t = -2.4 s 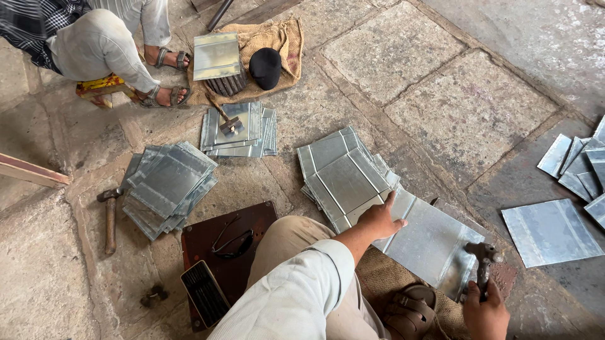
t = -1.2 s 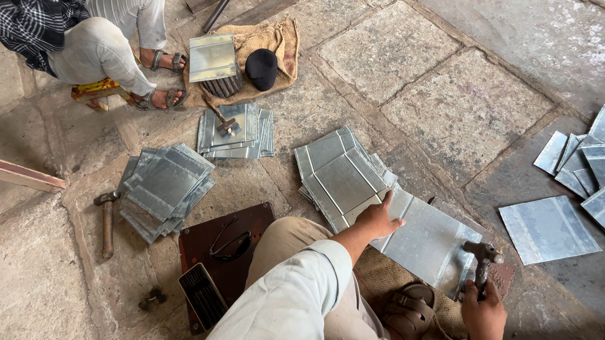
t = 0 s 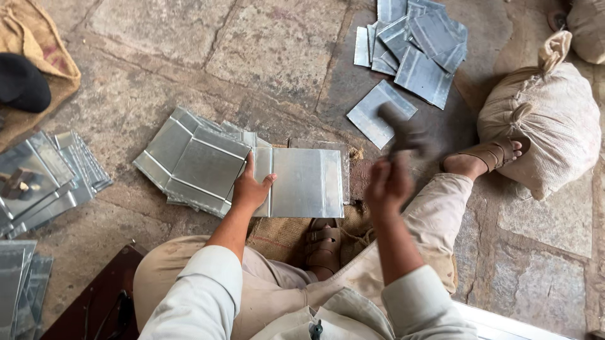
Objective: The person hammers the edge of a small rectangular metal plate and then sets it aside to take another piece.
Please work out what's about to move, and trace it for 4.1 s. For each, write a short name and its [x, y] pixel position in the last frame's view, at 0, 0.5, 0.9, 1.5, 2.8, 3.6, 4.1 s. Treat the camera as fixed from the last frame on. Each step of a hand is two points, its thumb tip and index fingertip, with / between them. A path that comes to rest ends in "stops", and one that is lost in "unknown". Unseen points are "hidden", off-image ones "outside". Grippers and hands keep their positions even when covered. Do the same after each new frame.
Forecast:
metal hammer: [400, 146] [399, 137] [357, 142] [363, 150] [423, 167] [372, 211] [370, 210]
rectangular galvanized metal plate: [299, 182] [299, 180] [299, 177] [301, 175] [287, 167] [281, 169] [297, 171]
left hand: [276, 175]/[248, 151] [274, 173]/[246, 151] [272, 173]/[245, 151] [273, 170]/[243, 149] [260, 163]/[234, 148] [245, 160]/[242, 148] [297, 141]/[291, 128]
right hand: [383, 161]/[382, 158] [385, 159]/[387, 149] [358, 163]/[364, 149] [363, 169]/[367, 159] [406, 191]/[414, 175] [367, 212]/[366, 212] [365, 215]/[364, 212]

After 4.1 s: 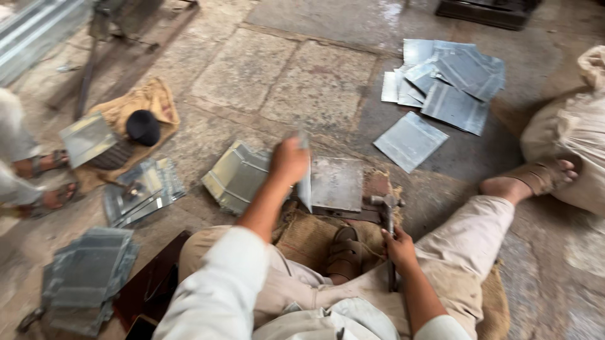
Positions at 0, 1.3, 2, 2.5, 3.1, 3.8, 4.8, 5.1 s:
metal hammer: [389, 227] [399, 223] [400, 228] [396, 220] [392, 214] [375, 209] [510, 244] [346, 202]
rectangular galvanized metal plate: [304, 175] [307, 187] [307, 187] [321, 177] [336, 177] [314, 175] [301, 167] [299, 167]
left hand: [306, 151]/[303, 142] [290, 155]/[281, 146] [243, 325]/[269, 319] [292, 160]/[274, 152] [309, 181]/[294, 170] [290, 177]/[284, 179] [281, 170]/[267, 174] [280, 170]/[266, 172]
right hand: [384, 231]/[385, 229] [388, 226]/[388, 231] [389, 230]/[389, 233] [389, 224]/[383, 225] [383, 217]/[384, 221] [366, 218]/[370, 221] [427, 214]/[426, 200] [357, 222]/[363, 220]

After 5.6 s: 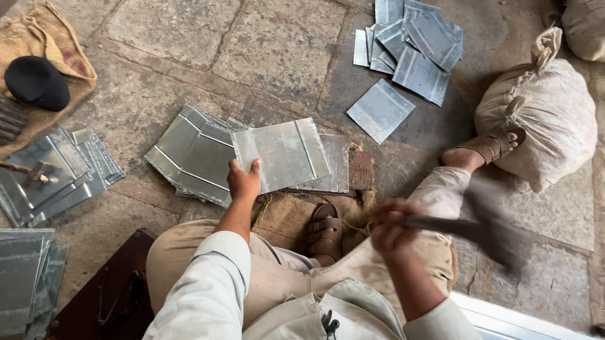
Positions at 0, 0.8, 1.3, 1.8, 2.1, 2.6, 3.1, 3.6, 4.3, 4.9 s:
metal hammer: [454, 228] [347, 199] [464, 237] [471, 184] [369, 202] [536, 271] [428, 154] [344, 181] [346, 177] [333, 193]
right hand: [390, 211]/[390, 206] [352, 219]/[357, 215] [404, 229]/[396, 211] [427, 213]/[404, 210] [361, 220]/[361, 216] [428, 229]/[415, 220] [400, 196]/[391, 200] [350, 208]/[355, 213] [351, 211]/[353, 215] [337, 199]/[340, 200]

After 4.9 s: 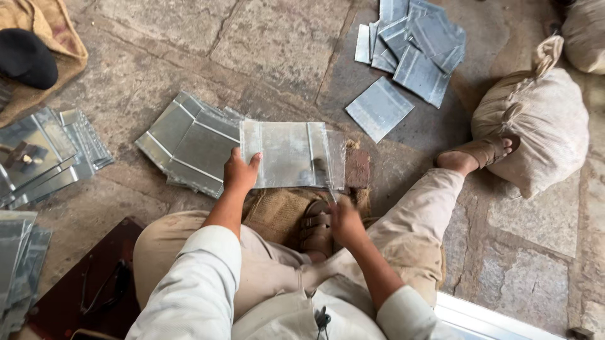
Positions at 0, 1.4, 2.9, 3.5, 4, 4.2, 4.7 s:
metal hammer: [330, 192] [330, 187] [371, 144] [362, 147] [336, 181] [374, 146] [340, 179]
right hand: [333, 198]/[336, 200] [334, 194]/[338, 201] [368, 173]/[364, 182] [358, 175]/[356, 184] [335, 197]/[342, 194] [370, 175]/[371, 182] [339, 192]/[341, 195]

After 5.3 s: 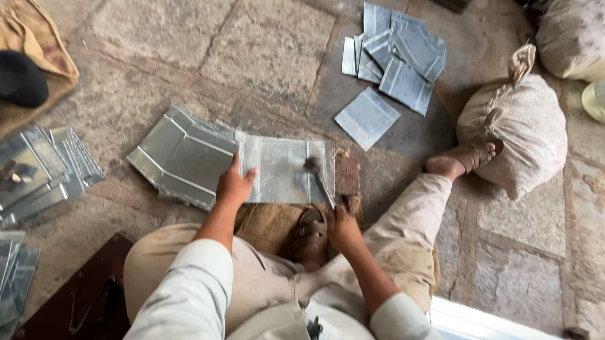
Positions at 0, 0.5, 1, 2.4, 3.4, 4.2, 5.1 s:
metal hammer: [323, 190] [444, 234] [470, 168] [477, 177] [334, 170] [341, 155] [402, 123]
right hand: [338, 199]/[333, 211] [375, 199]/[370, 197] [411, 187]/[403, 173] [417, 185]/[409, 175] [341, 196]/[346, 197] [346, 176]/[346, 186] [397, 158]/[378, 166]

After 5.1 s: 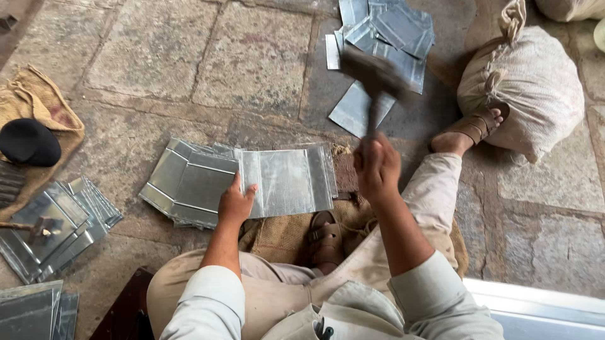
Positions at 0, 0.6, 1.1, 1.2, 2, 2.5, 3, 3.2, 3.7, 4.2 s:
metal hammer: [372, 115] [352, 114] [336, 144] [347, 119] [327, 156] [352, 152] [328, 170] [346, 150] [337, 172] [335, 170]
rectangular galvanized metal plate: [284, 181] [284, 184] [286, 184] [286, 185] [281, 186] [272, 182] stops
left hand: [256, 188]/[236, 173] [256, 186]/[238, 172] [256, 187]/[240, 173] [256, 187]/[239, 173] [250, 188]/[236, 174] [240, 185]/[233, 178] [238, 183]/[232, 176] stops
right hand: [374, 151]/[361, 162] [361, 146]/[355, 157] [346, 164]/[347, 174] [357, 147]/[353, 162] [337, 169]/[340, 182] [354, 168]/[350, 178] [341, 180]/[346, 186] [348, 175]/[349, 186] [341, 185]/[346, 192] [345, 187]/[349, 196]

